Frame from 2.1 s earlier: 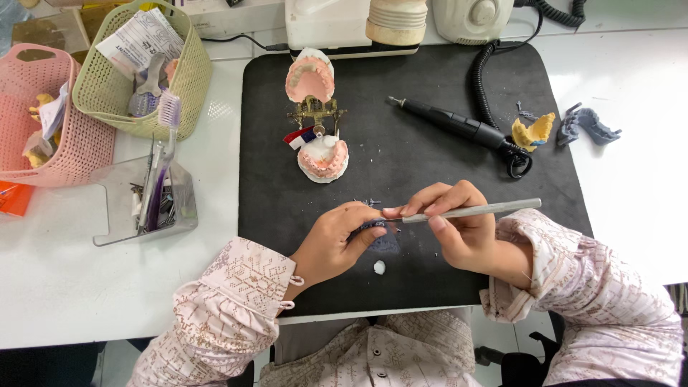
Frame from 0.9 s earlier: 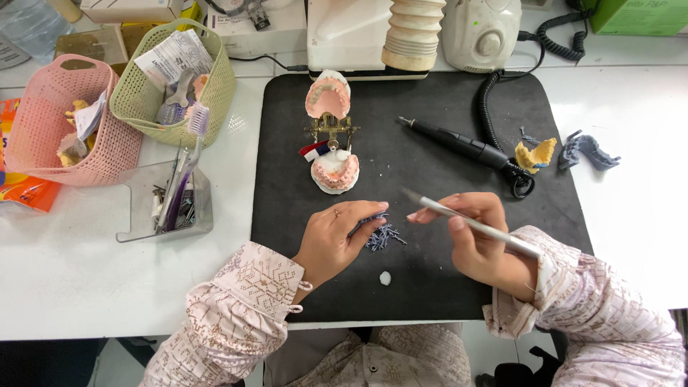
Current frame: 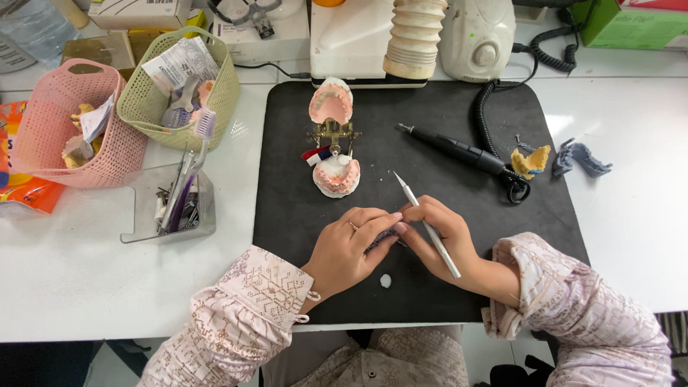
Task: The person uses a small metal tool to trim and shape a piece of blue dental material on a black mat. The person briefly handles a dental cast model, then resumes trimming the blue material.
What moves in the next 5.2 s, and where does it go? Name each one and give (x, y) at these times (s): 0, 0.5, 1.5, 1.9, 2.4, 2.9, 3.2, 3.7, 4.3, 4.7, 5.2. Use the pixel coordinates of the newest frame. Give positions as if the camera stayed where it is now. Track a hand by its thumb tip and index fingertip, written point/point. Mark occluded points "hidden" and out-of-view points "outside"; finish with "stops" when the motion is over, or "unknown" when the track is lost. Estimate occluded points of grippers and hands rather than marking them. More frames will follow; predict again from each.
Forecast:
silver metal craft knife: (427, 225) (427, 224) (441, 237) (486, 245) (495, 214) (503, 184) (459, 212) (456, 211) (454, 211) (456, 217) (463, 218)
blue-grey dental model piece: (384, 234) (376, 222) (367, 221) (365, 218) (362, 218) (363, 217) (368, 218) (375, 227) (374, 230) (377, 228) (376, 223)
left hand: (394, 237)/(392, 216) (380, 226)/(383, 212) (363, 214)/(367, 203) (361, 211)/(364, 199) (360, 211)/(363, 199) (363, 212)/(364, 200) (375, 220)/(374, 209) (379, 223)/(376, 212) (381, 220)/(378, 213) (382, 219)/(381, 211) (383, 217)/(381, 207)
right hand: (398, 229)/(403, 221) (405, 229)/(401, 220) (418, 229)/(407, 227) (472, 188)/(470, 189) unknown

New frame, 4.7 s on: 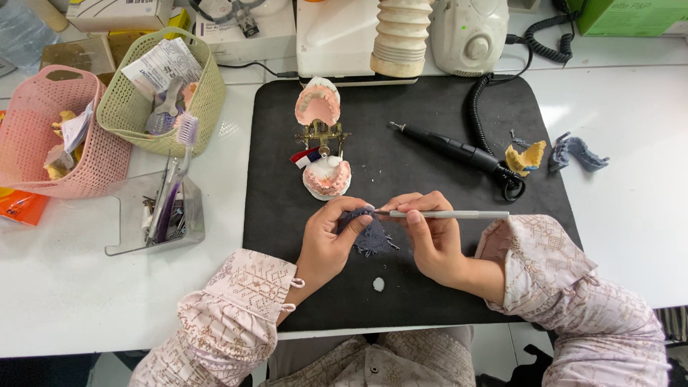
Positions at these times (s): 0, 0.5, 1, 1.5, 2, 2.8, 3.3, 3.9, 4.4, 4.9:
right hand: (414, 213)/(405, 210) (421, 215)/(413, 209) (418, 215)/(409, 210) (416, 216)/(406, 209) (417, 216)/(408, 211) (422, 218)/(412, 212) (429, 210)/(415, 208) (424, 213)/(412, 205) (425, 214)/(414, 208) (420, 220)/(410, 215)

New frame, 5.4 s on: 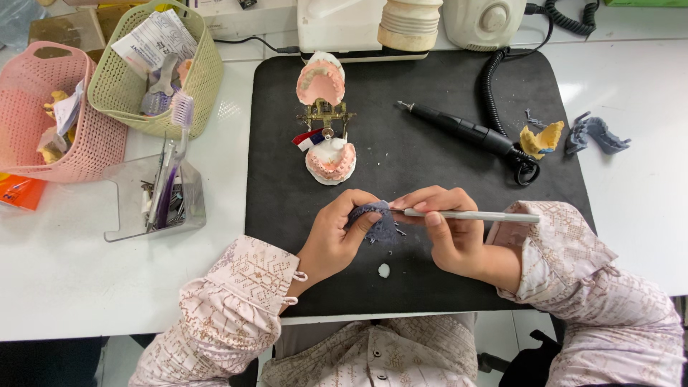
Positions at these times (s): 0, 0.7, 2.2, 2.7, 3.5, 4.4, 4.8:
silver metal craft knife: (464, 215) (463, 215) (449, 197) (447, 202) (446, 202) (441, 209) (448, 202)
left hand: (379, 217)/(378, 209) (377, 220)/(378, 212) (376, 210)/(377, 202) (373, 210)/(375, 203) (378, 214)/(381, 206) (377, 212)/(374, 201) (367, 208)/(373, 194)
right hand: (434, 212)/(424, 206) (431, 216)/(422, 209) (422, 199)/(410, 196) (416, 203)/(406, 199) (413, 205)/(405, 203) (413, 209)/(404, 202) (419, 201)/(410, 196)

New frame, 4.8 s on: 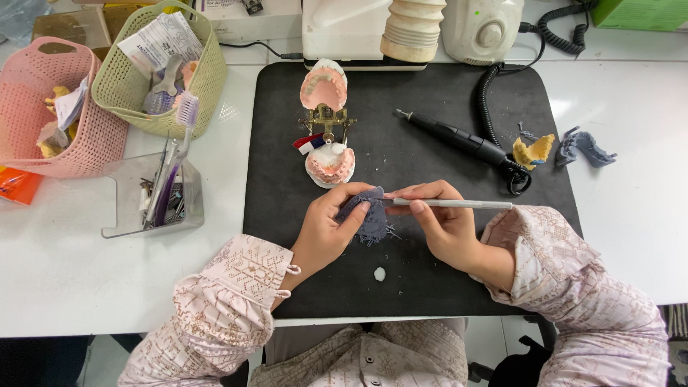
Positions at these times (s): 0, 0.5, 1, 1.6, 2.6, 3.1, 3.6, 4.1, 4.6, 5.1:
silver metal craft knife: (446, 203) (448, 198) (452, 201) (455, 209) (457, 216) (457, 210) (453, 206) (450, 205) (451, 211) (457, 207)
blue-grey dental model piece: (367, 211) (371, 211) (363, 201) (366, 209) (369, 219) (370, 222) (370, 224) (370, 224) (370, 223) (371, 218)
left hand: (367, 207)/(373, 194) (365, 213)/(374, 192) (356, 208)/(366, 189) (376, 213)/(372, 204) (376, 218)/(376, 210) (385, 230)/(377, 212) (381, 229)/(378, 214) (382, 227)/(379, 213) (384, 225)/(378, 208) (384, 222)/(379, 204)
right hand: (418, 202)/(409, 196) (422, 198)/(411, 192) (425, 200)/(415, 192) (427, 207)/(419, 200) (425, 214)/(418, 208) (422, 211)/(417, 210) (417, 212)/(411, 211) (415, 211)/(411, 211) (414, 212)/(413, 212) (422, 209)/(417, 204)

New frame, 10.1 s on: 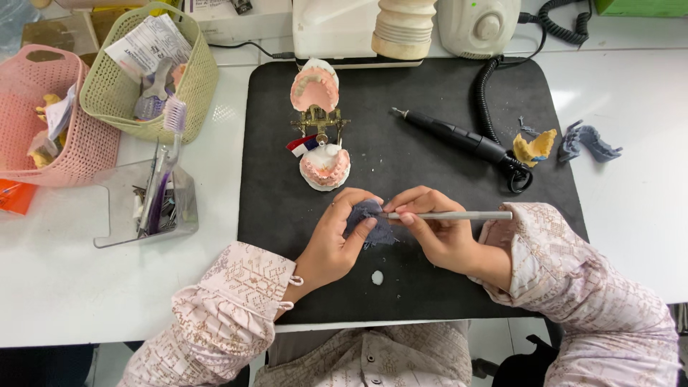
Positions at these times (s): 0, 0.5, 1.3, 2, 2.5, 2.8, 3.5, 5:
silver metal craft knife: (443, 216) (448, 203) (455, 209) (457, 206) (461, 200) (463, 198) (457, 195) (457, 195)
blue-grey dental model piece: (369, 220) (372, 208) (375, 203) (379, 197) (385, 187) (385, 188) stops
left hand: (373, 219)/(376, 201) (366, 212)/(372, 181) (363, 215)/(374, 205) (365, 205)/(357, 199) (367, 221)/(366, 217) (371, 221)/(365, 215) (357, 235)/(351, 218) (315, 239)/(310, 237)
right hand: (407, 213)/(404, 213) (416, 201)/(411, 198) (420, 206)/(416, 200) (421, 201)/(418, 194) (427, 194)/(424, 186) stops

